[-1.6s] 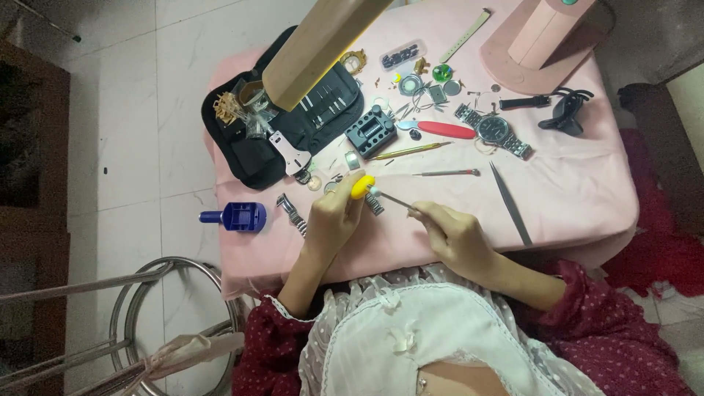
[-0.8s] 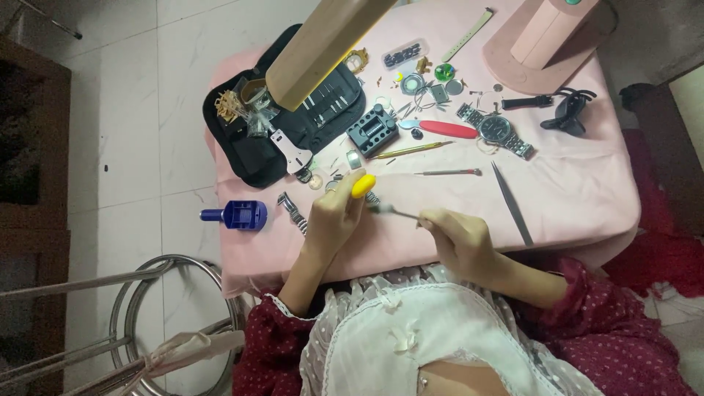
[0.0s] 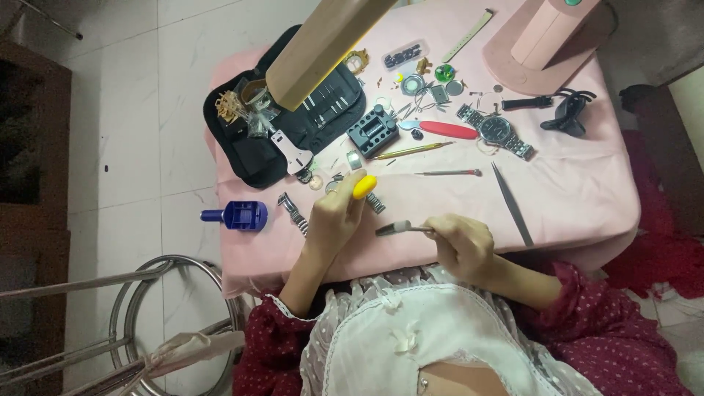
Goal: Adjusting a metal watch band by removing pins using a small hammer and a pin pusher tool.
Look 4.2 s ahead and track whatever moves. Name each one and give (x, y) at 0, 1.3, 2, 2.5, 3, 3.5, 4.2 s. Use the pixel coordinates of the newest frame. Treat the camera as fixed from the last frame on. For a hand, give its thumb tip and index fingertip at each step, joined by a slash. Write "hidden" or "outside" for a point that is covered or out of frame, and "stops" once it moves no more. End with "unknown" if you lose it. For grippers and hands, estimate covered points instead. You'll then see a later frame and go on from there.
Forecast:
small metal hammer: (420, 229) (411, 204) (409, 200) (409, 200) (418, 198) (432, 190) (392, 166)
yellow-handled pin pusher tool: (364, 187) (364, 187) (363, 186) (360, 186) (363, 184) (380, 205) (388, 202)
silver metal watch band: (375, 204) (375, 204) (375, 204) (375, 204) (375, 204) (383, 217) (371, 196)
left hand: (367, 193)/(362, 172) (368, 193)/(363, 172) (368, 193)/(361, 173) (367, 192)/(362, 172) (366, 191)/(362, 171) (376, 207)/(382, 187) (383, 211)/(359, 179)
right hand: (422, 223)/(414, 219) (420, 207)/(411, 206) (425, 207)/(416, 205) (420, 209)/(412, 204) (424, 204)/(416, 204) (426, 200)/(431, 181) (394, 218)/(392, 195)

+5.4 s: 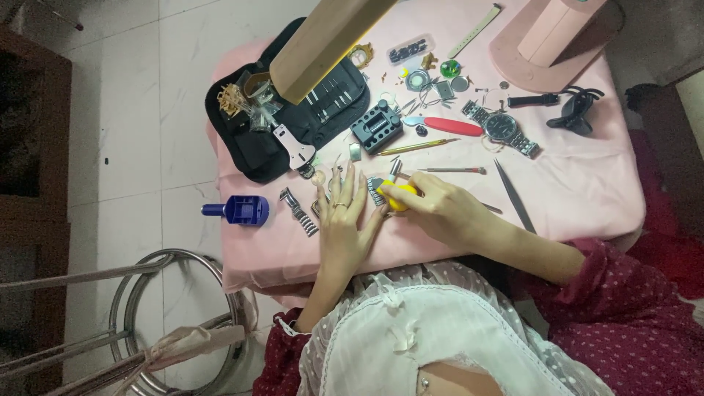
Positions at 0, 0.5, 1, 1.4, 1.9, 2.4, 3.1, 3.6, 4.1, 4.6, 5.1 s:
yellow-handled pin pusher tool: (398, 196) (399, 187) (400, 184) (382, 189) (381, 185) (381, 187) (377, 185) (374, 184) (386, 185) (392, 182) (380, 185)
right hand: (401, 211)/(387, 189) (407, 203)/(388, 184) (412, 195)/(388, 185) (399, 193)/(390, 189) (392, 197)/(386, 179) (389, 196)/(391, 190) (385, 195)/(378, 185) (380, 195)/(375, 180) (390, 197)/(386, 181) (389, 197)/(387, 185) (384, 189)/(390, 180)

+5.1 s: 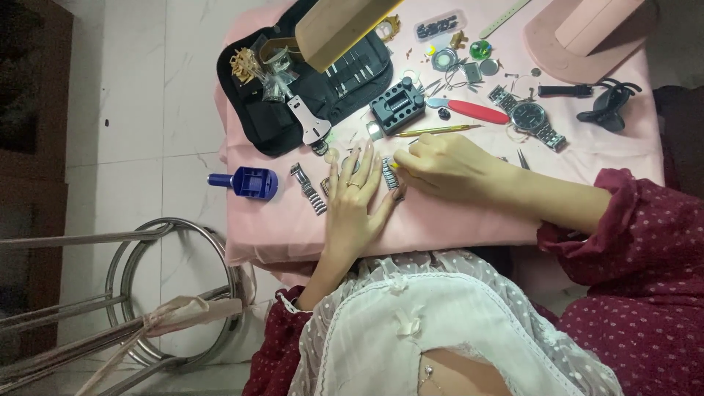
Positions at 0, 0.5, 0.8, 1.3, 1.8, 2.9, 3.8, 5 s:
yellow-handled pin pusher tool: (397, 166) (404, 165) (415, 162) (410, 161) (406, 161) (400, 166) (403, 167) hidden
left hand: (398, 191)/(382, 155) (398, 191)/(382, 155) (397, 191)/(382, 155) (394, 193)/(382, 164) (394, 192)/(381, 156) (395, 191)/(378, 155) (434, 227)/(399, 179) (427, 223)/(398, 184)

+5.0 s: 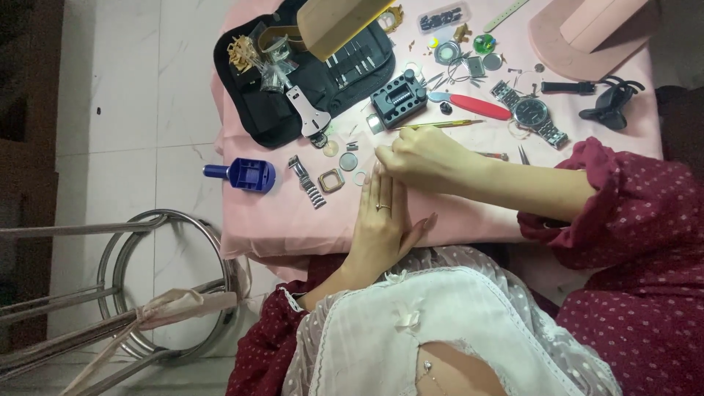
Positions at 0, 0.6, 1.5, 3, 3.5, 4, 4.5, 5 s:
right hand: (392, 158)/(398, 158) (397, 164)/(397, 158) (388, 167)/(398, 164) (390, 148)/(399, 142) (397, 151)/(399, 139) (373, 149)/(386, 150) (383, 161)/(392, 159) (382, 160)/(390, 159)

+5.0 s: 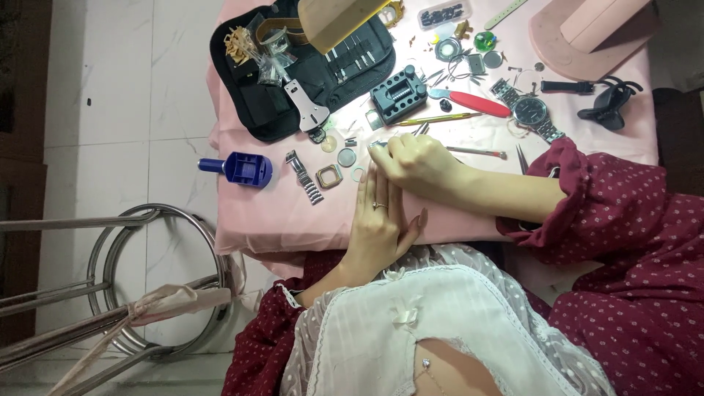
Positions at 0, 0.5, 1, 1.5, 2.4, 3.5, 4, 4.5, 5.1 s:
yellow-handled pin pusher tool: hidden hidden hidden hidden (433, 141) (420, 164) (403, 164) (418, 163) (402, 157)
silver metal watch band: (376, 145) (377, 150) (378, 154) (377, 149) (390, 171) stops
left hand: (421, 215)/(396, 175) (422, 213)/(395, 170) (423, 213)/(396, 168) (424, 217)/(396, 184) (406, 221)/(400, 185) (403, 189)/(386, 150) stops
right hand: (382, 156)/(390, 155) (370, 137)/(375, 138) (353, 126)/(366, 120) (372, 175)/(388, 158) (417, 148)/(414, 134) (411, 169)/(403, 143) (406, 173)/(402, 158) (404, 164)/(408, 153) (405, 166)/(387, 140)

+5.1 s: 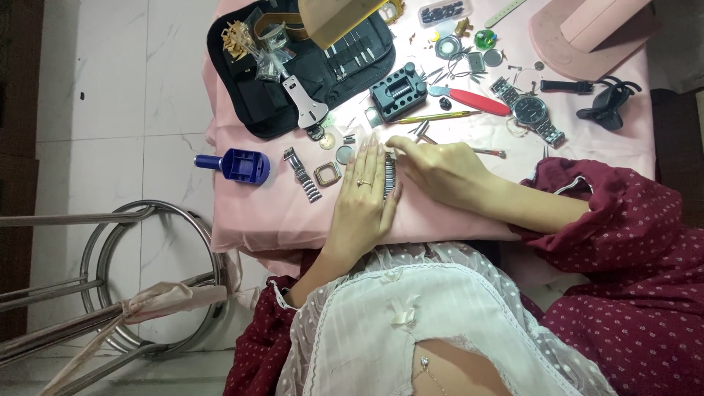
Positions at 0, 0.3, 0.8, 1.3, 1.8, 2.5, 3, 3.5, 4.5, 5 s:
yellow-handled pin pusher tool: (401, 154) (416, 157) (409, 156) (403, 155) (413, 151) (404, 161) hidden hidden hidden (415, 142)
right hand: (405, 163)/(387, 138) (406, 150)/(393, 133) (407, 163)/(387, 144) (405, 154)/(389, 135) (402, 142)/(388, 129) (414, 168)/(411, 158) (407, 163)/(401, 160) (405, 169)/(404, 164) (404, 168)/(401, 159) (392, 140)/(405, 144)

